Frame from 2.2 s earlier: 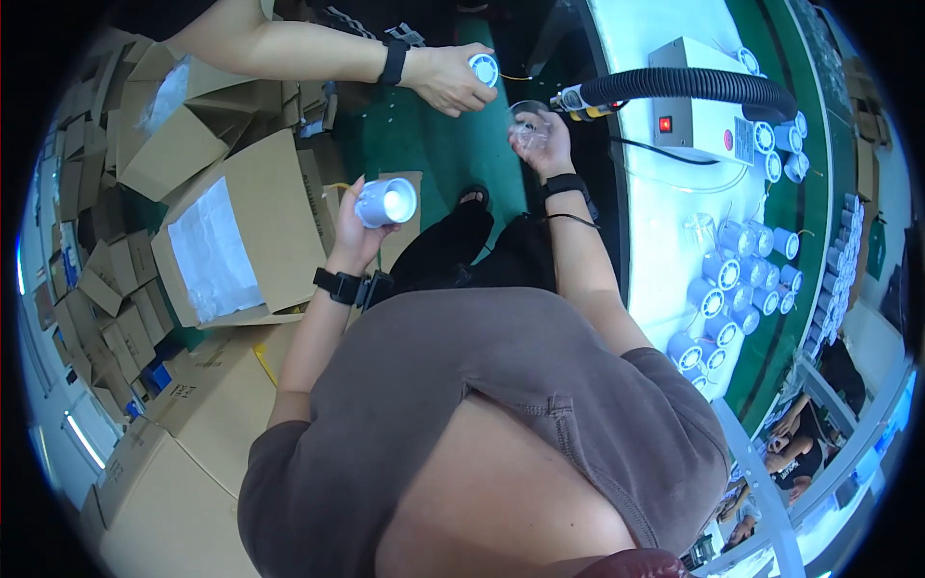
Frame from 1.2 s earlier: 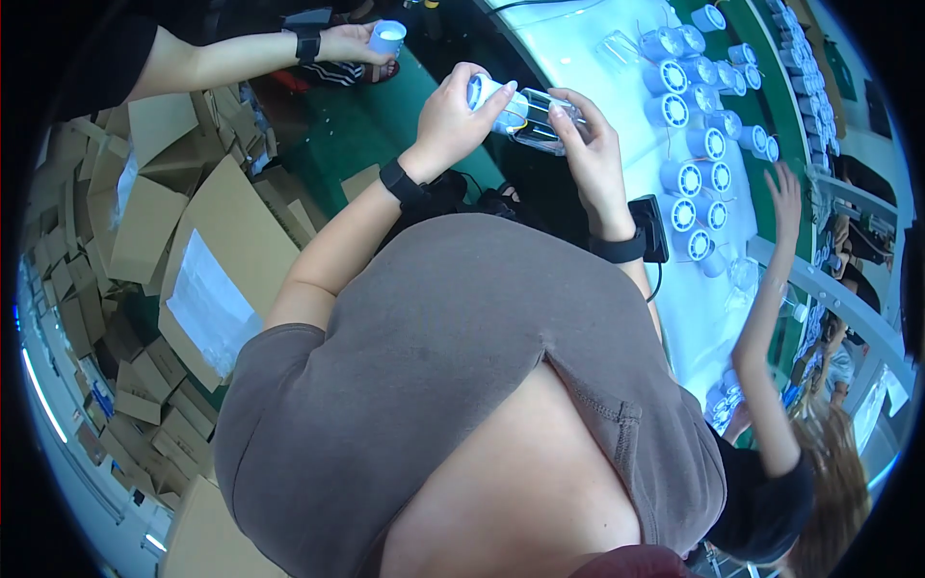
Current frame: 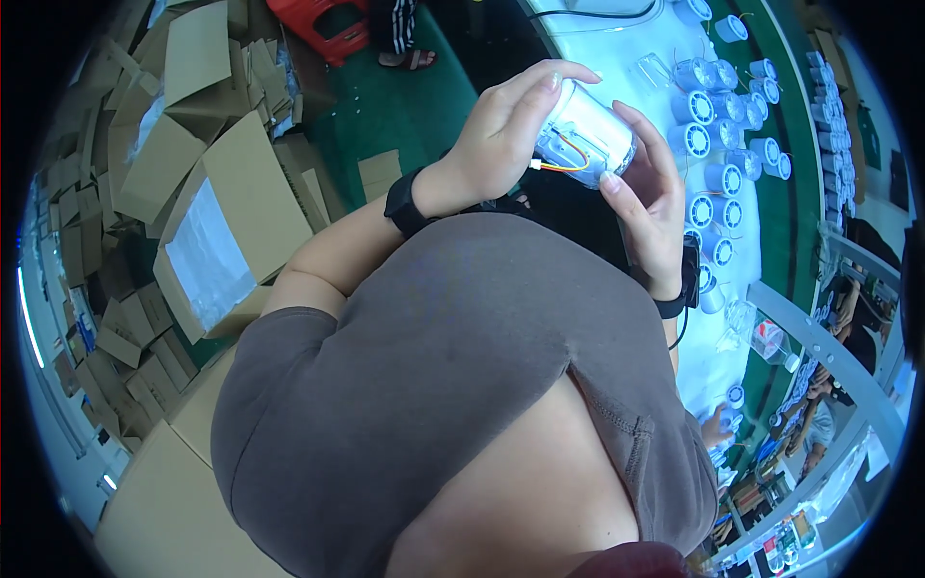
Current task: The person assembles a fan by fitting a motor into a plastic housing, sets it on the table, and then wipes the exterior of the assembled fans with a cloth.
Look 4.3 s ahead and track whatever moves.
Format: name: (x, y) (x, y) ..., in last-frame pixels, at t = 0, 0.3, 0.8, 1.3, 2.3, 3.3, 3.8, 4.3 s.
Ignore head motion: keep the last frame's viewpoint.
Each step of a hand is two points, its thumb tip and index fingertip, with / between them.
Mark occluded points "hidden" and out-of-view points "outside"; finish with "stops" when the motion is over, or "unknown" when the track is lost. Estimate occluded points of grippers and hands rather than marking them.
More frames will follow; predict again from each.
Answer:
white fan motor with wire: (581, 131) (578, 126) (589, 125) (587, 135) (659, 148) stops
clear plastic housing: (593, 140) (590, 135) (599, 134) (595, 143) (663, 147) stops
white fan motor with wire: (689, 140) (689, 140) (689, 140) (689, 140) (689, 140) (642, 109) (610, 92) (446, 47)
clear plastic housing: (653, 69) (653, 69) (653, 69) (653, 69) hidden (720, 263) (724, 244) (697, 181)
left hand: (549, 80)/(597, 84) (543, 79)/(589, 76) (562, 79)/(599, 78) (569, 85)/(611, 81) (643, 88)/(667, 61) (690, 161)/(696, 132) (602, 70)/(633, 97) (425, 49)/(448, 50)
right hand: (605, 178)/(621, 107) (604, 173)/(613, 106) (615, 165)/(625, 102) (597, 172)/(617, 119) (685, 166)/(707, 161) (747, 284)/(736, 250) (753, 258)/(734, 222) (730, 185)/(696, 150)

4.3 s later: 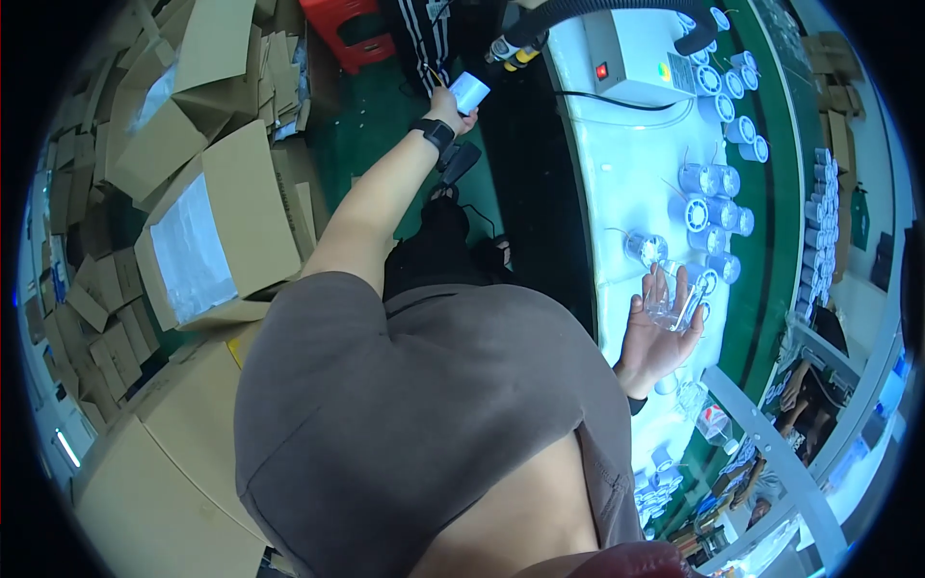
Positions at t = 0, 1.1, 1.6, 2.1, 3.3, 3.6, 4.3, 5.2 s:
white fan motor with wire: (467, 94) (430, 130) (338, 209) (402, 149) (491, 149) (501, 156) (504, 164) (521, 149)
clear plastic housing: (673, 295) (540, 182) (485, 96) (504, 137) (536, 167) (526, 168) (512, 170) (529, 156)
left hand: (445, 91)/(468, 97) (406, 108)/(429, 117) (313, 190)/(337, 184) (389, 131)/(392, 126) (474, 102)/(501, 118) (481, 102)/(513, 122) (482, 113)/(514, 129) (491, 94)/(532, 110)
right hand: (702, 311)/(681, 269) (569, 169)/(538, 170) (502, 89)/(478, 84) (518, 115)/(510, 114) (548, 187)/(550, 132) (542, 191)/(550, 134) (522, 195)/(538, 139) (522, 190)/(557, 130)

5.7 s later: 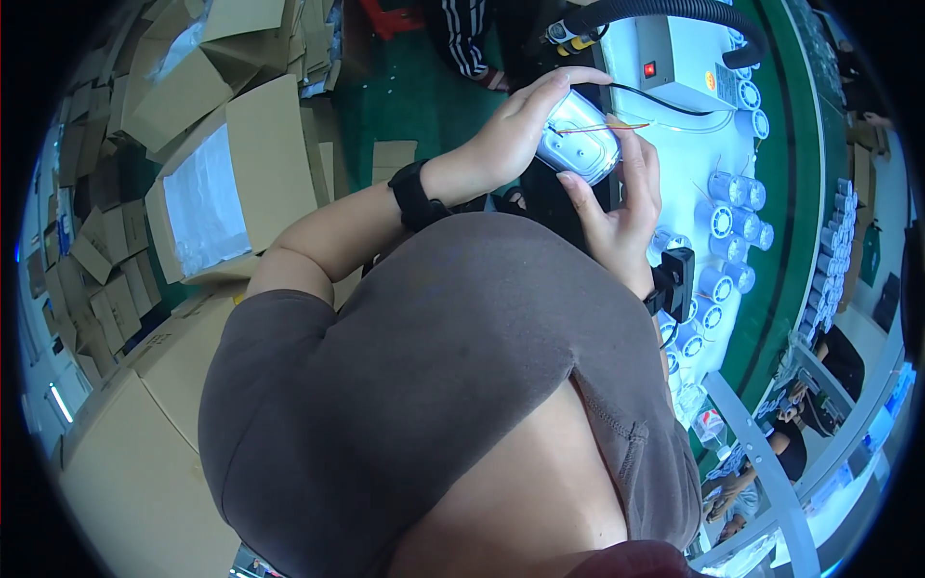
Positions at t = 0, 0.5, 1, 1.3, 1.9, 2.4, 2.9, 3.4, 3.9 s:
white fan motor with wire: (575, 136) (628, 167) (706, 160) stops
clear plastic housing: (584, 144) (635, 172) (710, 159) stops
white fan motor with wire: (715, 218) (715, 218) (719, 220) (721, 221) (737, 322) (648, 153) (533, 127) (479, 135) (493, 84)
left hand: (562, 80)/(605, 86) (614, 104)/(624, 124) (568, 114)/(575, 131) (600, 136)/(602, 147) (673, 253)/(683, 234) (563, 84)/(581, 122) (553, 77)/(571, 119) (483, 86)/(506, 118) (479, 57)/(498, 83)
right hand: (563, 176)/(610, 125) (628, 190)/(662, 164) (703, 172)/(729, 169) (702, 220)/(729, 214) (733, 344)/(734, 308) (672, 175)/(634, 140) (586, 116)/(558, 105) (512, 100)/(494, 98) (609, 170)/(590, 161)

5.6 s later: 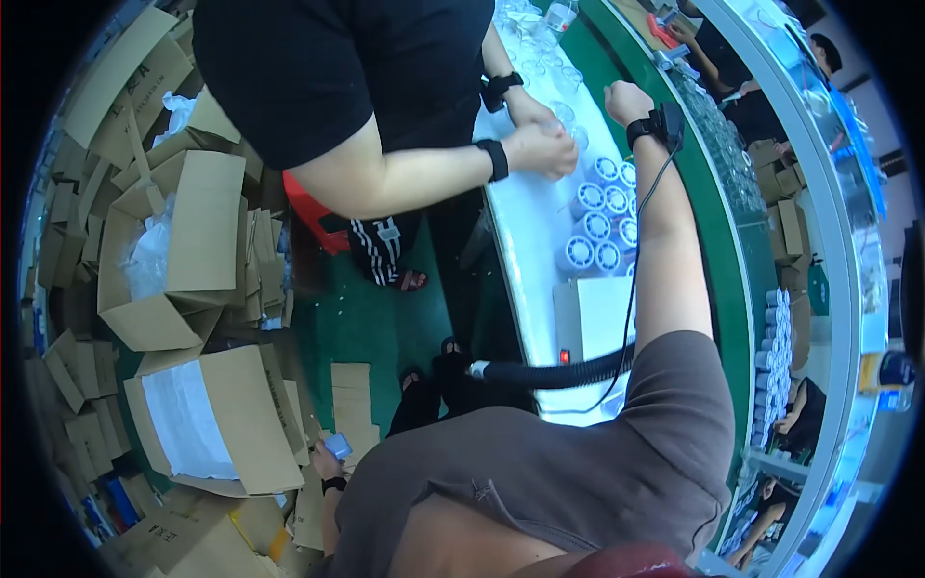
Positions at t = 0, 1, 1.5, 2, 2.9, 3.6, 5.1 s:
white fan motor with wire: (337, 447) (352, 458) (356, 425) (370, 349) (341, 398) (417, 418) (377, 428)
clear plastic housing: hidden hidden (555, 33) (855, 236) (457, 355) (492, 429) (476, 359)
left hand: (322, 433)/(328, 436) (329, 449)/(337, 455) (336, 411)/(341, 421) (355, 326)/(366, 338) (322, 380)/(339, 388) (427, 417)/(406, 395) (371, 425)/(362, 410)
right hand: (605, 102)/(615, 103) (518, 98)/(502, 74) (556, 31)/(565, 27) (902, 298)/(870, 190) (464, 362)/(469, 343) (499, 442)/(507, 411) (484, 357)/(457, 356)

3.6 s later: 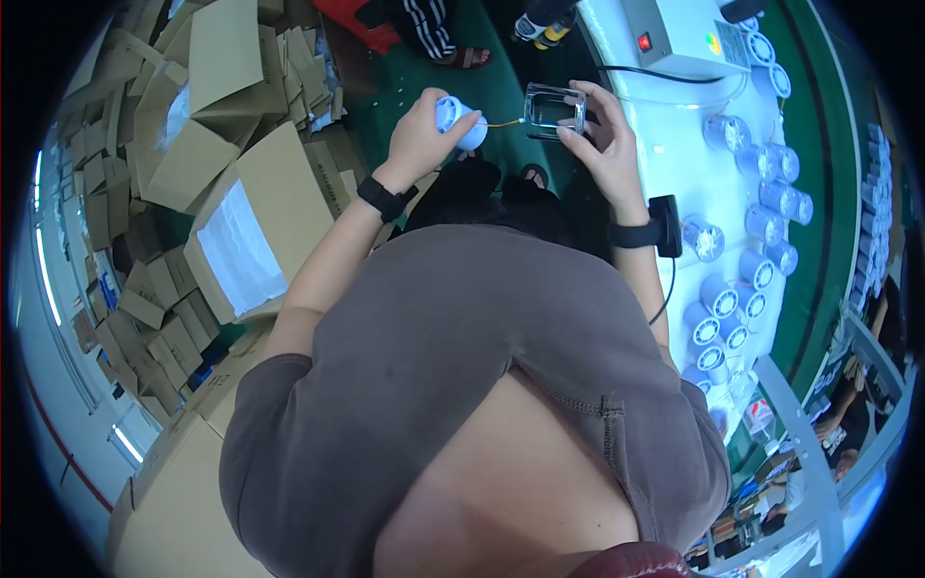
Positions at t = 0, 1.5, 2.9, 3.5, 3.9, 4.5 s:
white fan motor with wire: (461, 124) (410, 132) (481, 107) (508, 138) (538, 150) (566, 160)
clear plastic housing: (555, 111) (544, 83) (566, 127) (560, 149) (569, 160) (580, 167)
left hand: (473, 115)/(446, 100) (396, 125)/(388, 117) (491, 115)/(464, 88) (481, 127)/(505, 119) (494, 129)/(529, 117) (495, 169)/(557, 115)
right hand: (566, 127)/(573, 89) (551, 81)/(519, 82) (570, 150)/(586, 113) (558, 183)/(572, 122) (560, 211)/(586, 136) (553, 233)/(595, 140)

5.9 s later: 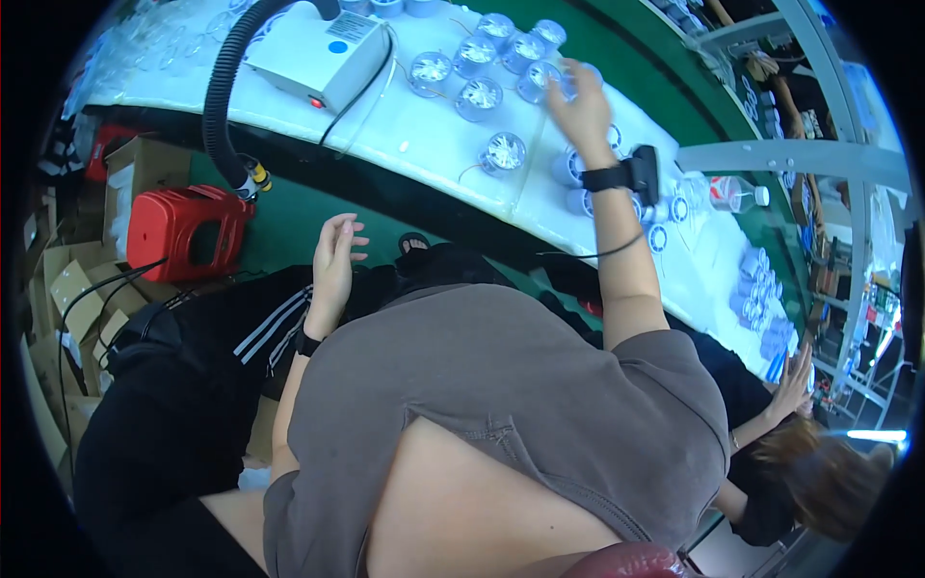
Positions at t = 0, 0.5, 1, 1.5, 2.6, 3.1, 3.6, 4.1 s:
white fan motor with wire: hidden (578, 113) (533, 153) (318, 269) (259, 243) (234, 295) (176, 297) (244, 316)
clear plastic housing: hidden hidden hidden hidden hidden (227, 22) hidden (348, 198)
left hand: (351, 213)/(362, 206) (445, 217)/(442, 204) (416, 168)/(431, 172) (305, 238)/(334, 227) (283, 213)/(272, 206) (240, 303)/(250, 274) (203, 287)/(206, 252) (246, 298)/(257, 278)
right hand: (549, 84)/(566, 65) (573, 120)/(599, 101) (563, 115)/(511, 126) (326, 200)/(334, 235) unknown

